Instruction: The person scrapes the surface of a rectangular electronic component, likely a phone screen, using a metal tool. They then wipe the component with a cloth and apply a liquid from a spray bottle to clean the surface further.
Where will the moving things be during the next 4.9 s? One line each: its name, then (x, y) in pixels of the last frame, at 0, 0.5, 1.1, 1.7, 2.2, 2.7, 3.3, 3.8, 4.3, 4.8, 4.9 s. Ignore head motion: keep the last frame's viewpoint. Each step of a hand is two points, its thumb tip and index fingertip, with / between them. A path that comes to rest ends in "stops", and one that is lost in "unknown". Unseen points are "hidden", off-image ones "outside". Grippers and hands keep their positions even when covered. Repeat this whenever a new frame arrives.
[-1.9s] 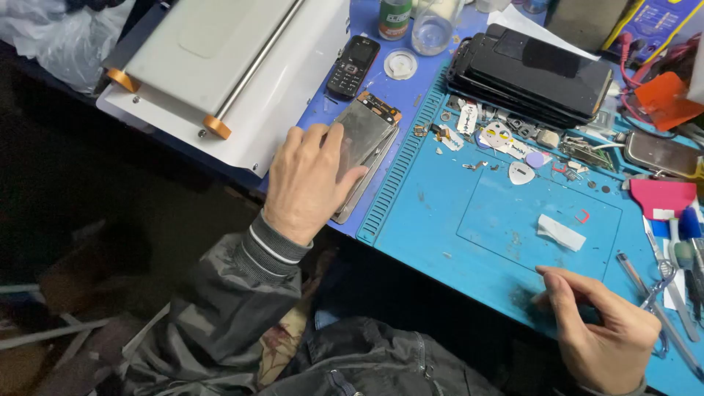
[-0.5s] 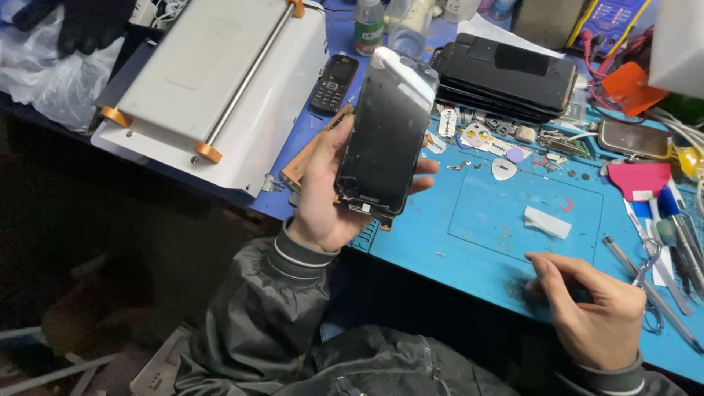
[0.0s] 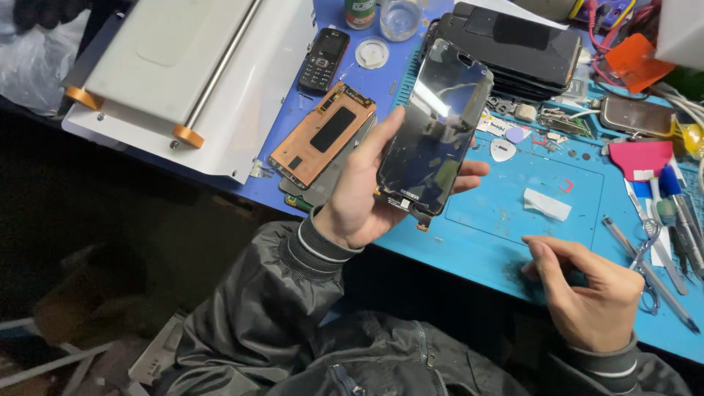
phone screen with silver back: (435, 130) (515, 222) (500, 231) (517, 239) (517, 239) (517, 239) (517, 239) (517, 239) (514, 251) (498, 239) (507, 243)
small white cloth wipe: (547, 205) (547, 205) (547, 205) (506, 204) (468, 204) (495, 255) (506, 245) (506, 267) (547, 267) (588, 282) (583, 279)
left hand: (401, 107)/(471, 136) (495, 257)/(539, 200) (507, 262)/(517, 224) (496, 220)/(506, 183) (476, 201)/(481, 193) (530, 246)/(518, 247) (527, 239)/(508, 251) (535, 238)/(505, 271) (502, 264)/(490, 219) (479, 271)/(495, 192) (486, 275)/(505, 193)
right hand: (538, 241)/(530, 240) (630, 236)/(603, 201) (584, 226)/(591, 217) (527, 210)/(535, 200) (555, 221)/(560, 205) (525, 255)/(524, 242) (553, 255)/(565, 223) (509, 280)/(541, 256) (593, 285)/(575, 264) (615, 275)/(613, 267) (610, 271)/(607, 264)

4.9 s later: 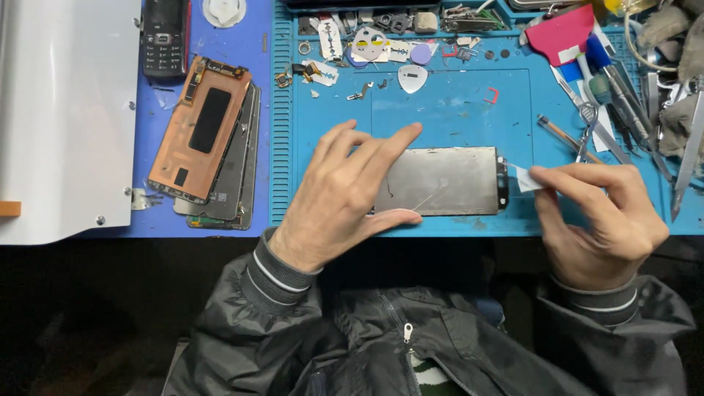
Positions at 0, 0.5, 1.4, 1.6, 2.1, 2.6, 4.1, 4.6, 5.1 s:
phone screen with silver back: (435, 181) (448, 180) (476, 189) stops
small white cloth wipe: (527, 179) (481, 189) (475, 167) (475, 166) (484, 164) (492, 167) (306, 133) stops
left hand: (425, 221)/(413, 128) (441, 218)/(419, 119) (410, 183)/(398, 188) (382, 145)/(377, 145) (440, 195)/(409, 140) (384, 148)/(393, 158) (472, 309)/(459, 270) (453, 294)/(460, 283) (451, 334)/(480, 281)
right hand: (548, 170)/(542, 166) (499, 198)/(481, 192) (489, 171)/(482, 162) (484, 172)/(480, 161) (482, 179)/(480, 157) (483, 181)/(483, 159) (453, 243)/(417, 259) (442, 282)/(437, 285) (469, 248)/(455, 246)

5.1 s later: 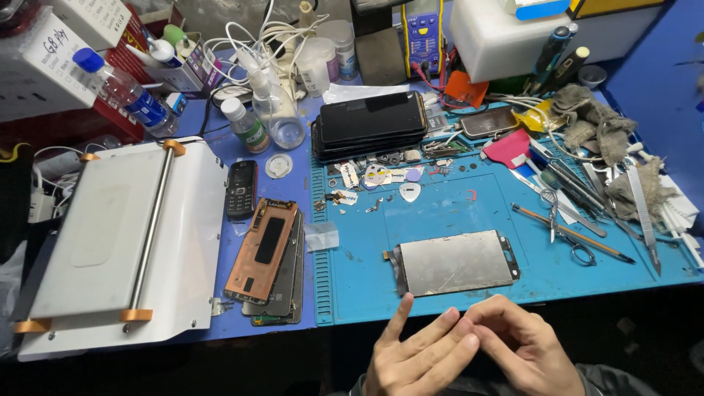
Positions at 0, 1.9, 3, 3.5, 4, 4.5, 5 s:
thin metal scraper tool: hidden hidden hidden hidden outside (595, 254) (587, 270)
left hand: (453, 385)/(474, 342) (418, 266)/(429, 255) (463, 311)/(459, 281) (470, 324)/(443, 326) (467, 327)/(453, 285) (461, 330)/(454, 269) (502, 349)/(484, 298)

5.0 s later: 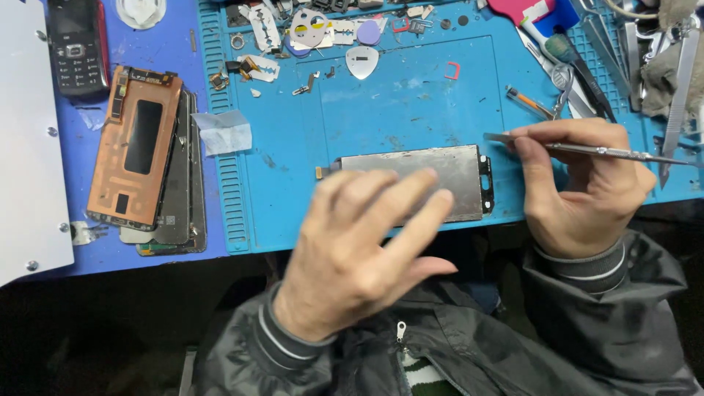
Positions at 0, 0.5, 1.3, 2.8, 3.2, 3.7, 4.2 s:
thin metal scraper tool: (588, 150) (596, 162) (573, 192) (597, 182) (582, 169) (564, 166) (564, 166)
left hand: (458, 261)/(447, 193) (456, 206)/(471, 175) (468, 195)/(472, 196) stops
right hand: (524, 128)/(539, 130) (514, 134)/(550, 139) (499, 156)/(534, 173) (526, 148)/(568, 163) (513, 140)/(553, 156) (487, 149)/(522, 159) (491, 145)/(527, 158)

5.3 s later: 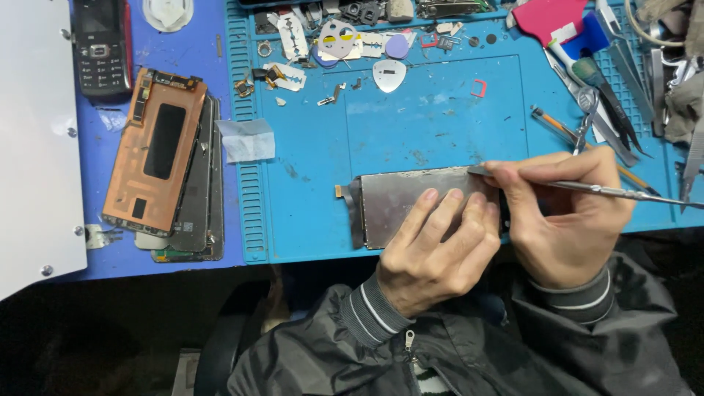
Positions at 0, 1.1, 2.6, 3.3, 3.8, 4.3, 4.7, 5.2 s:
thin metal scraper tool: (583, 187) (588, 188) (584, 183) (571, 192) (573, 192) (569, 196) (560, 194) (572, 190)
right hand: (506, 159)/(541, 174) (505, 162)/(542, 177) (504, 160)/(540, 175) (497, 168)/(532, 185) (498, 169)/(531, 184) (489, 173)/(523, 186) (484, 175)/(518, 184) (499, 169)/(533, 183)

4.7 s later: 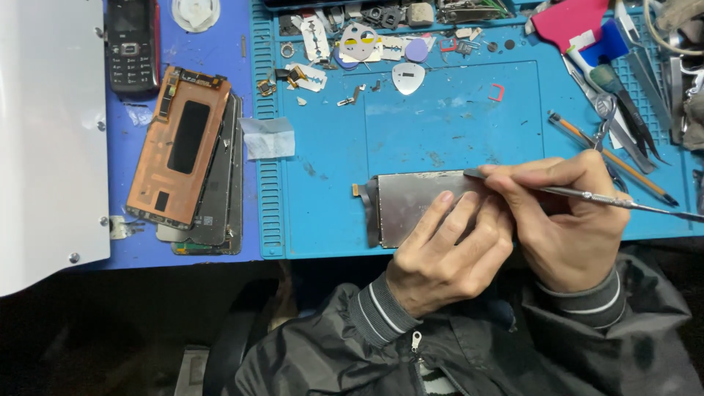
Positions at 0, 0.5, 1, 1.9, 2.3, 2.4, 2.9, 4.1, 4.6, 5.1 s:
thin metal scraper tool: (576, 194) (589, 190) (586, 190) (594, 186) (577, 184) (595, 184) (570, 183) (568, 181) (568, 180) (580, 176)
right hand: (499, 174)/(534, 184) (514, 169)/(549, 183) (506, 167)/(539, 181) (511, 162)/(548, 178) (499, 163)/(537, 176) (509, 158)/(545, 174) (494, 163)/(527, 175) (492, 164)/(524, 177) (490, 160)/(525, 174) (498, 155)/(530, 171)

